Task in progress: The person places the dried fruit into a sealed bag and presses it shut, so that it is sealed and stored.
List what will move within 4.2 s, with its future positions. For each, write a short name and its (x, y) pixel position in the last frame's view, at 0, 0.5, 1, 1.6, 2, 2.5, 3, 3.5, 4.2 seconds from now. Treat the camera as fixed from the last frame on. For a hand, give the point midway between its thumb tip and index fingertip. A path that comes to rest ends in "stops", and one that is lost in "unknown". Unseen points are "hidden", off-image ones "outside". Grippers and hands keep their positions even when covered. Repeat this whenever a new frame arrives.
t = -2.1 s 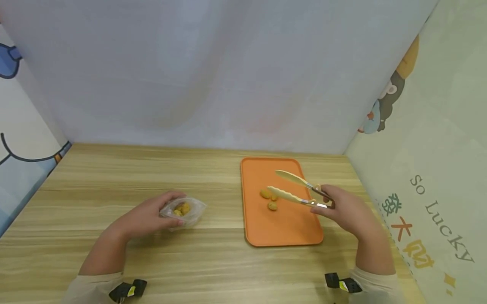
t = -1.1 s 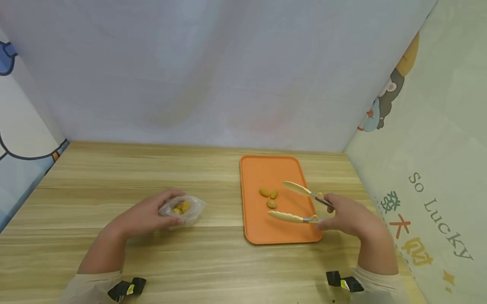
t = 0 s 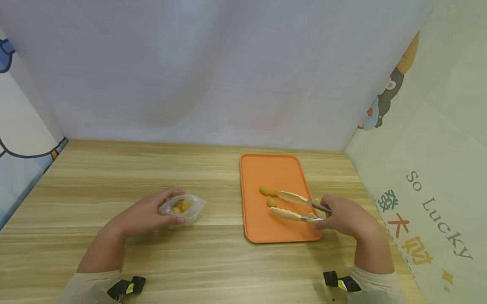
yellow-tipped metal tongs: (311, 212) (305, 213) (308, 212) (306, 211) (302, 207) (296, 204) (282, 196) (253, 193) (225, 197)
round yellow dried fruit: (272, 203) (272, 203) (272, 204) (270, 202) (265, 196) (258, 191) (242, 187) (215, 189) (186, 200)
right hand: (311, 217) (305, 217) (307, 216) (306, 215) (302, 212) (297, 208) (284, 202) (261, 199) (235, 200)

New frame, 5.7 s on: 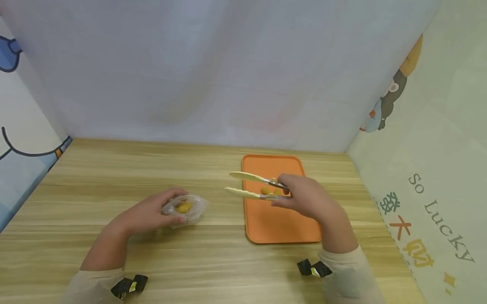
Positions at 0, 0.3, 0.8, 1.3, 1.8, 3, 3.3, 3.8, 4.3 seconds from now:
yellow-tipped metal tongs: (269, 190) (280, 193) (296, 195) (309, 196) (314, 200) (309, 203) (310, 203) (311, 201) (305, 199)
small oval yellow dried fruit: (277, 192) (277, 192) (277, 192) (277, 192) (277, 192) (276, 193) (277, 193) (277, 190) (267, 185)
right hand: (273, 198) (282, 201) (296, 203) (309, 204) (313, 207) (308, 209) (308, 209) (311, 207) (304, 205)

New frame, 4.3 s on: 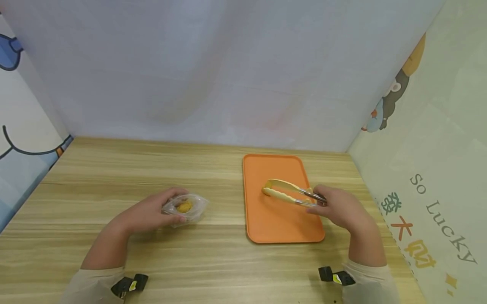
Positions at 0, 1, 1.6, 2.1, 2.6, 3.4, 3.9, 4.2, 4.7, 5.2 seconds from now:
yellow-tipped metal tongs: (306, 198) (279, 200) (257, 197) (237, 198) (231, 196) (248, 193) (268, 193) (280, 197) (294, 199) (302, 201)
small oval yellow dried fruit: (269, 185) (241, 191) (218, 192) (199, 196) (192, 201) stops
right hand: (305, 205) (281, 206) (263, 202) (248, 202) (241, 201) (255, 199) (272, 200) (283, 203) (296, 207) (302, 208)

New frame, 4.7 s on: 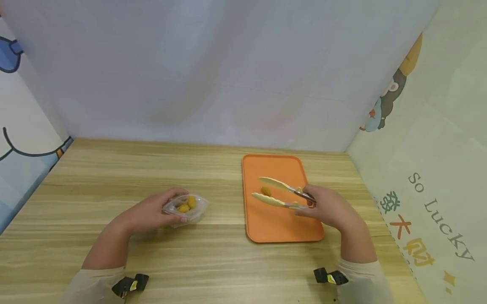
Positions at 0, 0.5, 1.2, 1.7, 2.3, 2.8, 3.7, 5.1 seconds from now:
yellow-tipped metal tongs: (294, 198) (301, 200) (300, 201) (300, 202) (299, 201) (283, 196) (233, 195) (258, 189)
oval yellow dried fruit: (266, 191) (266, 191) (266, 191) (265, 191) (264, 188) (245, 186) (191, 195) (185, 200)
right hand: (295, 206) (301, 208) (302, 208) (301, 207) (299, 206) (284, 202) (244, 201) (262, 197)

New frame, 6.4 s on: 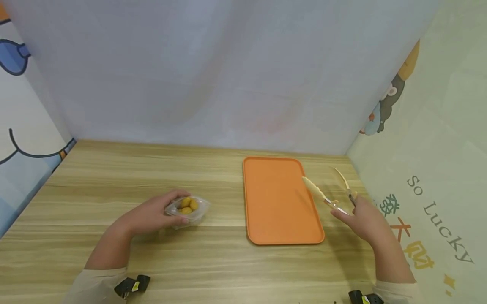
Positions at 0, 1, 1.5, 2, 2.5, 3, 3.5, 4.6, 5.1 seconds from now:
yellow-tipped metal tongs: (342, 202) (340, 222) stops
clear zip bag with dried fruit: (188, 209) (185, 209) (186, 209) (185, 209) (184, 208) (185, 205) (195, 208) (207, 212) (229, 193)
left hand: (190, 202) (187, 202) (187, 202) (187, 201) (186, 200) (186, 198) (195, 202) (203, 204) (205, 212)
right hand: (334, 204) (335, 222) (334, 222) (348, 203) (298, 184) (248, 185) (220, 200) (228, 200) (253, 185)

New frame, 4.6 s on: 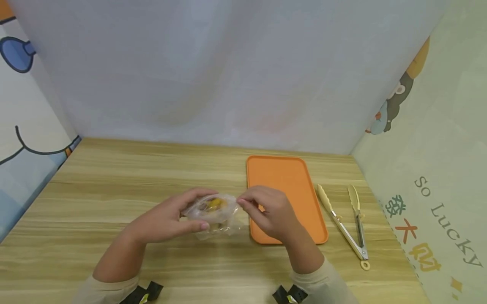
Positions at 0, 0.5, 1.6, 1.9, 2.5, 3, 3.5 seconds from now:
clear zip bag with dried fruit: (215, 212) (238, 194) (244, 197) (248, 196) (249, 197) (248, 198) (250, 204)
left hand: (211, 204) (213, 211) (214, 214) (213, 215) (210, 217) (211, 217) (213, 213)
right hand: (237, 200) (263, 186) (274, 180) (284, 177) (291, 177) (290, 178) (280, 185)

